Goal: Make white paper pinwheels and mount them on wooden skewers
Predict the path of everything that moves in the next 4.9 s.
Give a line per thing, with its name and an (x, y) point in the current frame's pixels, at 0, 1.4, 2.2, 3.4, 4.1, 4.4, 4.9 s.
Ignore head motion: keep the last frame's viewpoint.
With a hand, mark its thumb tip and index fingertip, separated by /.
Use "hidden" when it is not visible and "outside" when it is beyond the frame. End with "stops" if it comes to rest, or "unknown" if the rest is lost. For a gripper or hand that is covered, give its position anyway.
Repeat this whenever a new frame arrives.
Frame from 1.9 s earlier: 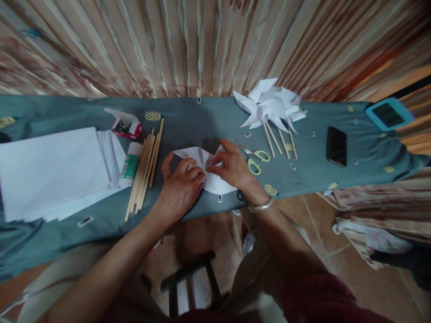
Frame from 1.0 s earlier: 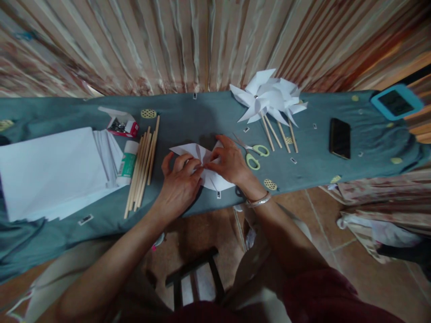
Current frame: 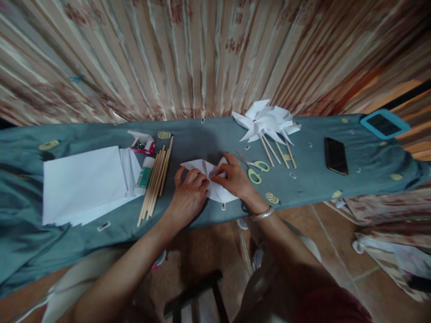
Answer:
left hand: (206, 189)/(210, 187) (205, 189)/(212, 186) (204, 188)/(210, 188) (179, 182)/(185, 170) (164, 180)/(167, 167) (164, 179)/(166, 164) (161, 182)/(163, 169)
right hand: (212, 178)/(213, 177) (212, 178)/(213, 176) (216, 176)/(231, 157) (209, 177)/(223, 151) (208, 177)/(220, 149) (209, 177)/(222, 148) (209, 177)/(223, 151)

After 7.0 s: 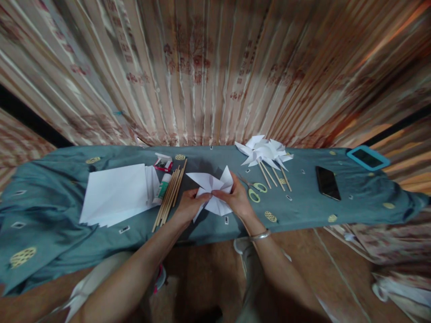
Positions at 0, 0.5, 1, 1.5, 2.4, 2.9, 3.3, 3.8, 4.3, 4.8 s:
white paper pinwheel: (212, 191) (212, 191) (211, 191) (211, 191) (208, 193) (205, 192) (193, 184) (119, 170) (94, 173) (76, 174)
left hand: (213, 196)/(211, 196) (213, 194)/(210, 194) (212, 194)/(209, 195) (212, 194)/(209, 195) (208, 197)/(207, 199) (207, 194)/(205, 196) (196, 186)/(192, 187) (119, 171)/(113, 167) (92, 171)/(83, 172) (72, 174)/(73, 176)
right hand: (212, 191)/(221, 170) (215, 189)/(222, 170) (211, 194)/(220, 174) (211, 192)/(218, 178) (208, 195)/(213, 179) (206, 195)/(212, 179) (222, 178)/(225, 170) (206, 185)/(203, 181) (192, 186)/(187, 185) (164, 168)/(163, 173)

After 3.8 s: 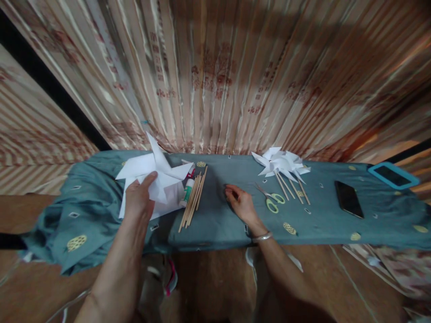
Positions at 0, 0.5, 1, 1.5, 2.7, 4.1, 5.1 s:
white paper pinwheel: (159, 173) (140, 175) (128, 174) (114, 177) (155, 177) (203, 176) (236, 189)
left hand: (159, 174)/(155, 170) (139, 173)/(132, 173) (127, 174)/(125, 176) (112, 176)/(113, 179) (155, 177)/(153, 177) (204, 178)/(203, 180) (236, 192)/(235, 192)
right hand: (227, 192)/(224, 187) (214, 192)/(209, 190) (189, 173)/(187, 178) (187, 174)/(184, 179) (214, 193)/(214, 196) (223, 199)/(220, 201) (240, 194)/(239, 194)

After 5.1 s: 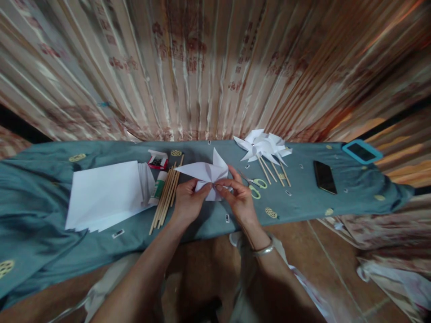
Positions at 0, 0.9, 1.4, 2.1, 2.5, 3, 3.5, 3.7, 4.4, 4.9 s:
white paper pinwheel: (211, 180) (211, 182) (211, 183) (209, 184) (204, 186) (202, 185) (204, 186) (204, 187) (202, 188) (200, 186)
small metal thumbtack: (214, 184) (213, 186) (213, 187) (212, 188) (208, 191) (204, 190) (205, 190) (205, 191) (203, 190) (201, 187)
left hand: (212, 184)/(211, 184) (212, 187)/(211, 189) (211, 187)/(211, 188) (209, 189)/(210, 188) (207, 191)/(205, 190) (205, 189)/(204, 190) (207, 192)/(204, 191) (206, 192)/(203, 193) (205, 191)/(204, 191) (201, 188)/(201, 192)
right hand: (216, 186)/(216, 186) (216, 188)/(216, 188) (216, 188)/(216, 189) (213, 189)/(213, 192) (208, 192)/(208, 194) (207, 190)/(217, 171) (207, 191)/(217, 168) (207, 191)/(214, 171) (207, 190)/(212, 175) (205, 187)/(210, 172)

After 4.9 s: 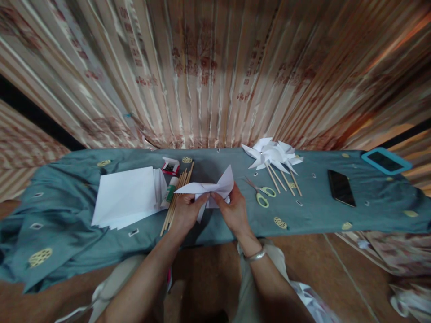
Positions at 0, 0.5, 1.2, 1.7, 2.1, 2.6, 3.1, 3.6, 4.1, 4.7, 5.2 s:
white paper pinwheel: (209, 191) (210, 190) (209, 192) (209, 194) (209, 198) (211, 196) (210, 195) (209, 196) (209, 197) (212, 198) (240, 194)
left hand: (209, 194)/(209, 198) (208, 194)/(206, 199) (207, 194)/(204, 202) (206, 197)/(204, 205) (207, 199)/(203, 210) (208, 197)/(205, 208) (209, 198)/(207, 201) (210, 200)/(208, 199) (209, 202)/(210, 198) (213, 201)/(212, 198) (189, 192)/(191, 188)
right hand: (213, 193)/(219, 178) (213, 192)/(218, 179) (213, 193)/(216, 183) (210, 196)/(215, 187) (210, 198)/(214, 189) (212, 197)/(216, 189) (212, 196)/(216, 188) (211, 196)/(215, 187) (211, 198)/(214, 189) (213, 198)/(217, 189) (240, 197)/(242, 189)

